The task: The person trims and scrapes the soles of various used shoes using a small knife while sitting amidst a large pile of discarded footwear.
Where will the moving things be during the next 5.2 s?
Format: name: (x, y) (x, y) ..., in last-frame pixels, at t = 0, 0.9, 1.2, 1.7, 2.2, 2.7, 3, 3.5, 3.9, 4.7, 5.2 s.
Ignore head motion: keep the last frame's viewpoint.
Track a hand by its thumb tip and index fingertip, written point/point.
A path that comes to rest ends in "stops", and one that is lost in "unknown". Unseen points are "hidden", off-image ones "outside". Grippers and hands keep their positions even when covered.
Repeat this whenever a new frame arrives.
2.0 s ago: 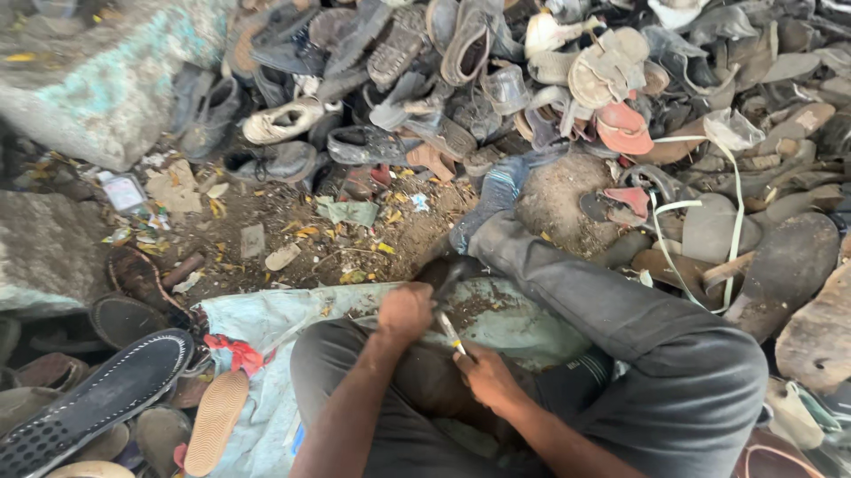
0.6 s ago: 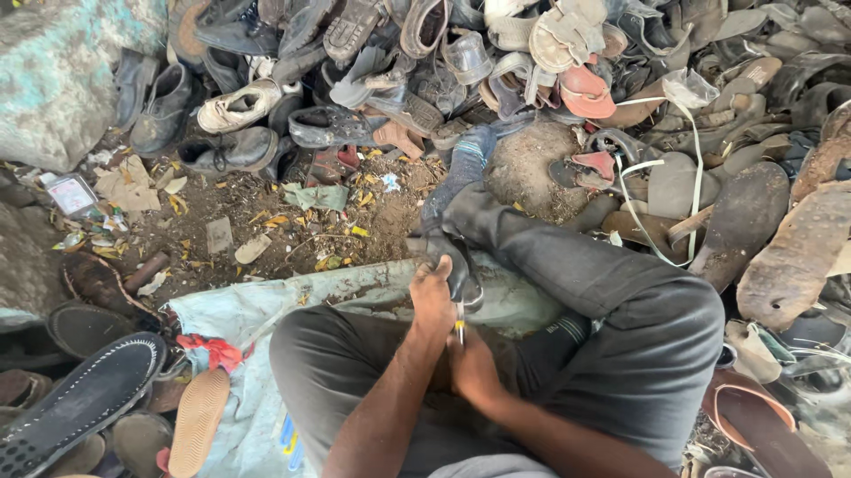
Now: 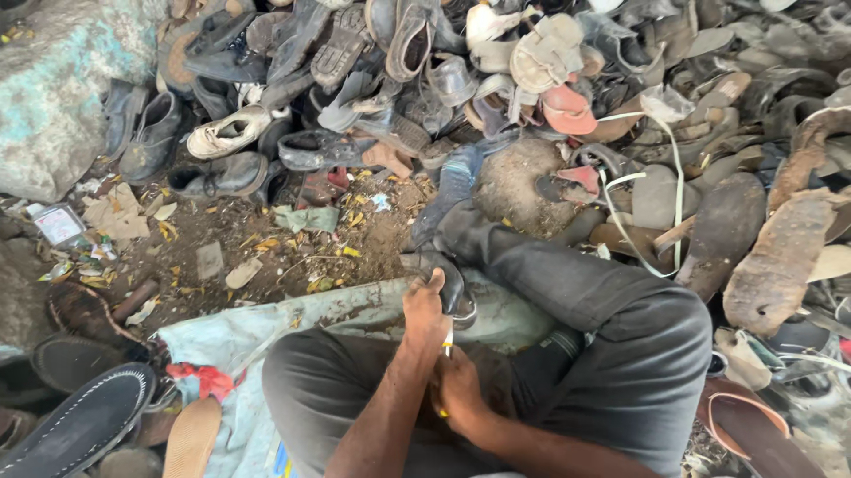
small knife with yellow band: (448, 347) (458, 347) (473, 330) (460, 291) (446, 298) (427, 301) (435, 314) (437, 328) (441, 318) (445, 298) (428, 337)
black leather shoe: (448, 285) (440, 277) (413, 284) (395, 281) (398, 278) (394, 270) (394, 270) (406, 276) (407, 274) (411, 263) (415, 263)
left hand: (436, 272)/(439, 272) (440, 314)/(439, 312) (449, 315)/(451, 309) (441, 264)/(435, 259) (431, 262)/(422, 263) (403, 255)/(403, 260) (399, 254)/(399, 257) (395, 269)/(397, 266) (401, 288)/(402, 279) (419, 279)/(416, 285) (416, 273)/(414, 277)
right hand: (441, 343)/(432, 351) (456, 353)/(455, 364) (474, 336)/(477, 333) (459, 300)/(462, 296) (447, 312)/(451, 308) (436, 323)/(436, 315) (440, 330)/(440, 326) (440, 344)/(440, 324) (442, 333)/(444, 317) (441, 310)/(444, 308) (432, 348)/(435, 345)

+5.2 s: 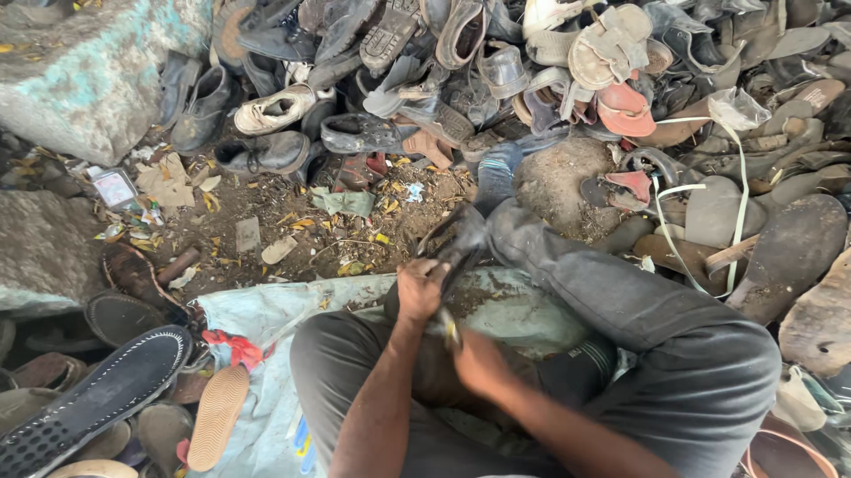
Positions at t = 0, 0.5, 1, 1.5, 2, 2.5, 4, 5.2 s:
small knife with yellow band: (451, 331) (440, 359) (450, 348) (488, 384) (461, 361) (460, 286) (463, 340) (479, 337)
black leather shoe: (445, 255) (439, 263) (446, 261) (463, 267) (448, 271) (430, 270) (357, 299) (409, 267)
left hand: (446, 265)/(443, 269) (425, 252)/(425, 259) (454, 279)/(443, 268) (487, 273)/(482, 280) (443, 258)/(450, 267) (424, 290)/(410, 282) (367, 317)/(344, 322) (433, 299)/(410, 270)
right hand: (455, 342)/(457, 339) (434, 369)/(438, 367) (451, 361)/(447, 354) (485, 392)/(488, 401) (451, 380)/(453, 380) (467, 301)/(465, 281) (477, 362)/(469, 340) (486, 349)/(480, 338)

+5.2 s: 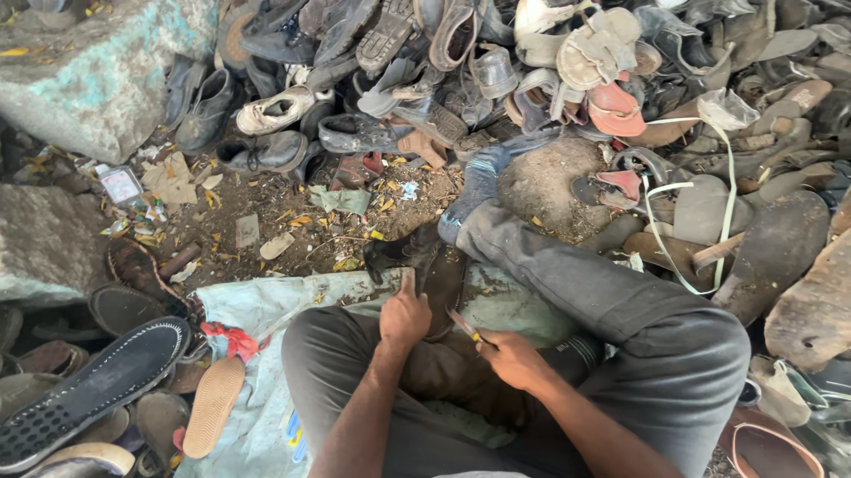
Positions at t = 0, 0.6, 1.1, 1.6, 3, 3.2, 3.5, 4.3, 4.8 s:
small knife with yellow band: (473, 335) (460, 322) (456, 328) (457, 329) (492, 314) (497, 324) (491, 335) (484, 292) (478, 291)
black leather shoe: (406, 266) (411, 267) (451, 146) hidden hidden hidden hidden hidden hidden
worn brown and red sandal: (356, 170) (356, 170) (356, 170) (356, 170) (356, 170) (356, 170) (363, 179) (418, 254) (434, 254)
pale green scrap: (340, 200) (340, 200) (340, 200) (340, 200) (340, 200) (340, 200) (327, 204) (372, 296) (372, 296)
left hand: (429, 297)/(407, 268) (389, 290)/(376, 278) (501, 211)/(484, 161) (456, 280)/(441, 269) (143, 338)/(119, 315) (372, 235)/(365, 227) (380, 213)/(372, 200) (444, 274)/(418, 235) (444, 251)/(423, 236)
right hand: (479, 347)/(474, 336) (469, 338)/(463, 325) (459, 340)/(455, 323) (460, 346)/(461, 327) (495, 335)/(498, 312) (503, 346)/(504, 322) (496, 356)/(498, 330) (485, 316)/(489, 301) (478, 314)/(483, 296)

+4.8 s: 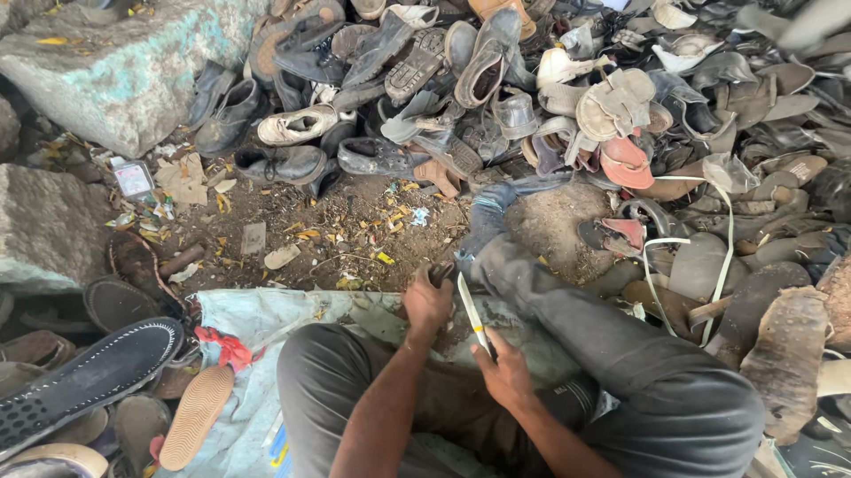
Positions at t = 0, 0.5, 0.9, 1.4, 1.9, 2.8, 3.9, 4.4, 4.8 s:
small knife with yellow band: (476, 323) (477, 335) (476, 330) (470, 307) (462, 314) (456, 340) (447, 310) (447, 311) (446, 319)
worn brown and red sandal: (437, 281) (440, 290) (441, 295) (440, 295) (439, 295) (429, 294) (421, 276) stops
left hand: (446, 279)/(425, 261) (448, 290)/(439, 291) (445, 294)/(442, 289) (444, 293)/(438, 287) (441, 293)/(436, 287) (418, 271)/(422, 270) (420, 285)/(414, 275) (415, 287)/(415, 277) (413, 282)/(414, 276)
right hand: (474, 346)/(481, 328) (478, 350)/(480, 340) (479, 349)/(479, 339) (471, 317)/(467, 310) (464, 328)/(465, 324) (463, 353)/(459, 337) (453, 321)/(453, 318) (446, 319)/(456, 325) (447, 331)/(450, 333)

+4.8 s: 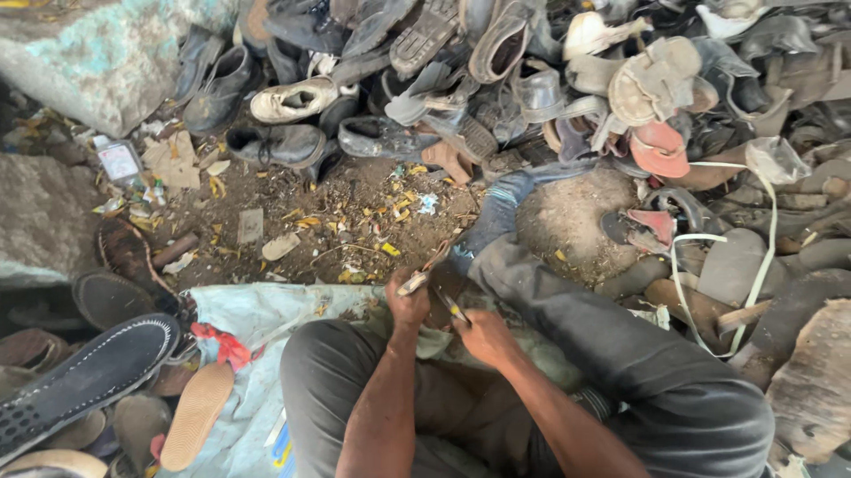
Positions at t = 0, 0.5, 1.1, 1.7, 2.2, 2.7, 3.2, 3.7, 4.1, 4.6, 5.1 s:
small knife with yellow band: (453, 308) (444, 306) (445, 325) (457, 296) (465, 292) (478, 305) (471, 309) (457, 304) (452, 302) (449, 304) (456, 311)
worn brown and red sandal: (428, 270) (422, 270) (409, 248) (420, 289) (435, 268) (425, 270) (427, 282) stops
left hand: (420, 270)/(421, 263) (424, 270)/(420, 265) (439, 241)/(423, 225) (439, 327)/(433, 294) (464, 298)/(455, 276) (453, 296)/(443, 275) (443, 296)/(439, 294) (439, 307)/(430, 301) (430, 309)/(425, 304) (432, 313)/(429, 308) (435, 311)/(434, 307)
right hand: (454, 320)/(458, 322) (447, 318)/(457, 321) (436, 328)/(441, 312) (460, 315)/(468, 314) (466, 311)/(477, 309) (482, 325)/(490, 323) (479, 326)/(481, 322) (466, 320)/(466, 318) (460, 316)/(459, 316) (458, 318)/(462, 319) (466, 326)/(468, 327)

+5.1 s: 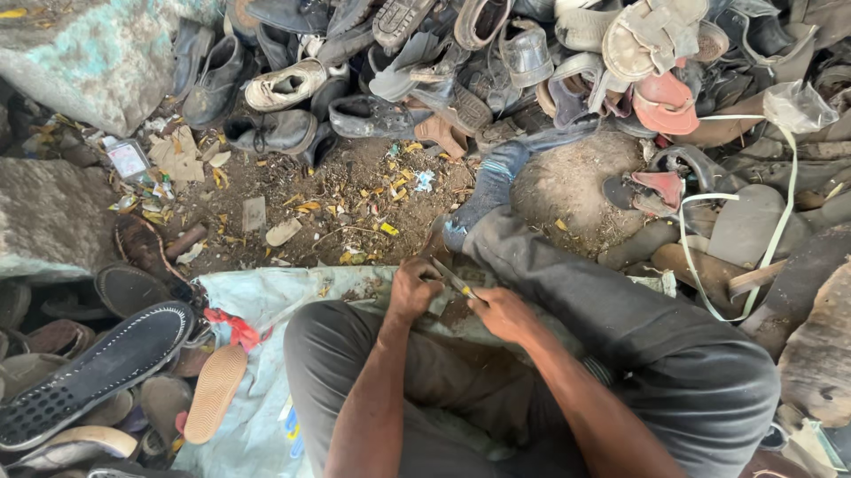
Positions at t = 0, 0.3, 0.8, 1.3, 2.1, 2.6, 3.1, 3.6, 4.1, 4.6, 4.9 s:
small knife with yellow band: (463, 287) (463, 293) (467, 306) (473, 305) (434, 263) (441, 276) (435, 280) (484, 316) (498, 294) (505, 283) (472, 294)
worn brown and red sandal: (429, 258) (433, 258) (434, 256) (437, 258) (436, 255) (441, 252) (439, 249) (432, 264) (436, 248) (402, 261) (155, 329)
left hand: (441, 288)/(440, 284) (442, 286)/(440, 281) (442, 285)/(440, 279) (422, 245)/(417, 250) (414, 261)/(404, 259) (412, 262)/(407, 263) (409, 263)/(401, 268) (344, 242)/(339, 240) (441, 255)/(407, 245) (388, 292)/(398, 279) (130, 331)/(133, 308)
right hand: (473, 302)/(476, 303) (467, 307)/(474, 306) (473, 318)/(474, 314) (479, 321)/(477, 302) (441, 275)/(439, 264) (445, 287)/(445, 283) (440, 290)/(437, 283) (492, 336)/(491, 311) (502, 312)/(505, 290) (508, 306)/(513, 283) (475, 313)/(480, 292)

